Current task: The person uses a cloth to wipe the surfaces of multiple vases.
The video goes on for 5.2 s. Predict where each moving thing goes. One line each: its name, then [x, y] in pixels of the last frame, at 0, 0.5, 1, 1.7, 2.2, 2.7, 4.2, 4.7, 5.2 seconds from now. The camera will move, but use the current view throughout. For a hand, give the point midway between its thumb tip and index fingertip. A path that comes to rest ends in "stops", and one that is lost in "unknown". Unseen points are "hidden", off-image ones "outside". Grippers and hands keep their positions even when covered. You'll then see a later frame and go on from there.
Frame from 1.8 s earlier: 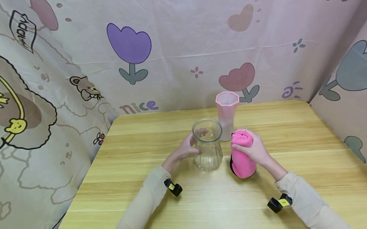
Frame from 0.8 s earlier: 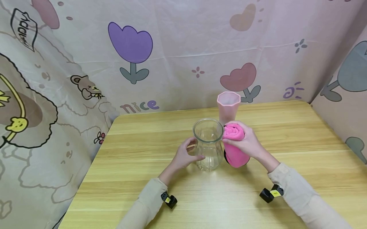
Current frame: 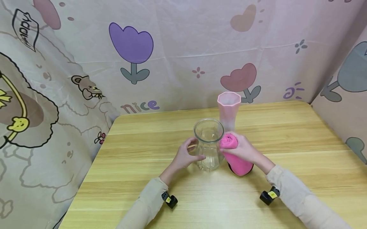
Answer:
rolled pink cloth: [236, 156] [241, 164] [244, 166] [234, 151] [236, 144] [234, 156] [234, 152] [238, 147] [240, 147]
right hand: [218, 144] [220, 152] [221, 157] [220, 138] [224, 130] [218, 144] [218, 140] [227, 133] [229, 134]

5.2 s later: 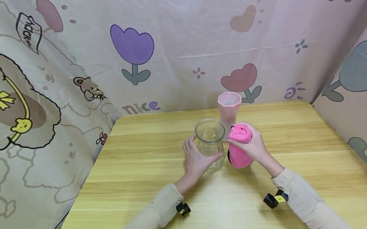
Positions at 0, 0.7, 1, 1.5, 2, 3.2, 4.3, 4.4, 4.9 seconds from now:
rolled pink cloth: [240, 148] [242, 148] [244, 150] [241, 154] [237, 147] [246, 169] [237, 146] [236, 146] [234, 152]
left hand: [205, 145] [204, 147] [201, 145] [200, 144] [198, 148] stops
right hand: [229, 134] [231, 134] [232, 136] [228, 140] [225, 134] [223, 161] [225, 131] [224, 131] [219, 139]

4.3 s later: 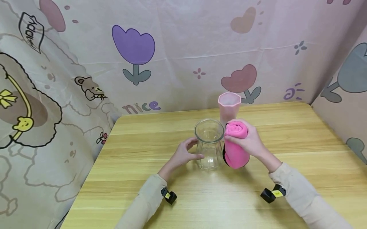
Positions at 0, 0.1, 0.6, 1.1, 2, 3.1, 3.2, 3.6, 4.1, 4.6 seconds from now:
rolled pink cloth: [236, 146] [236, 145] [234, 152] [240, 161] [245, 166] [237, 146] [238, 145] [244, 150] [248, 153] [248, 153]
right hand: [224, 131] [224, 131] [219, 138] [220, 148] [222, 156] [226, 132] [228, 131] [233, 135] [236, 137] [237, 138]

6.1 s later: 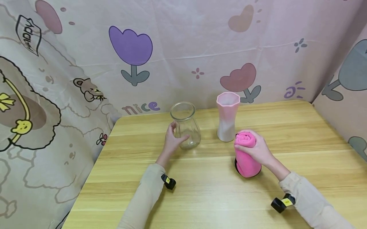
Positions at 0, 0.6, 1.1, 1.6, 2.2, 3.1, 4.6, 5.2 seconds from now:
pink and white vase: [228, 117] [228, 117] [228, 117] [224, 117] [224, 117] [215, 129] [210, 137] [210, 137]
rolled pink cloth: [247, 155] [246, 155] [244, 156] [242, 155] [241, 154] [244, 150] [237, 139] [238, 151]
left hand: [178, 128] [201, 137] [219, 124] [225, 118] [224, 119] [216, 131] [208, 140] [208, 140]
right hand: [235, 140] [235, 139] [233, 141] [231, 141] [230, 140] [232, 136] [222, 127] [219, 141]

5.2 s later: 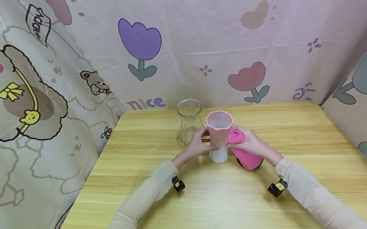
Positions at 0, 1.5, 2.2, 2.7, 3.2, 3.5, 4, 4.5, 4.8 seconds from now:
rolled pink cloth: [244, 151] [245, 153] [244, 135] [244, 142] [244, 152] [246, 158] [250, 162] [245, 155] [242, 145]
right hand: [225, 140] [226, 139] [233, 121] [228, 130] [225, 141] [224, 148] [224, 156] [226, 142] [229, 131]

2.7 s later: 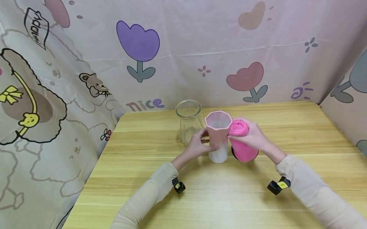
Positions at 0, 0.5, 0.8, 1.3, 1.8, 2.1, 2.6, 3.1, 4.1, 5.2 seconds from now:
rolled pink cloth: [243, 142] [243, 152] [246, 158] [249, 162] [244, 154] [241, 145] [242, 136] [245, 137] [248, 143] [242, 133]
right hand: [227, 130] [224, 141] [224, 149] [224, 156] [225, 142] [228, 131] [234, 121] [238, 121] [238, 129] [231, 121]

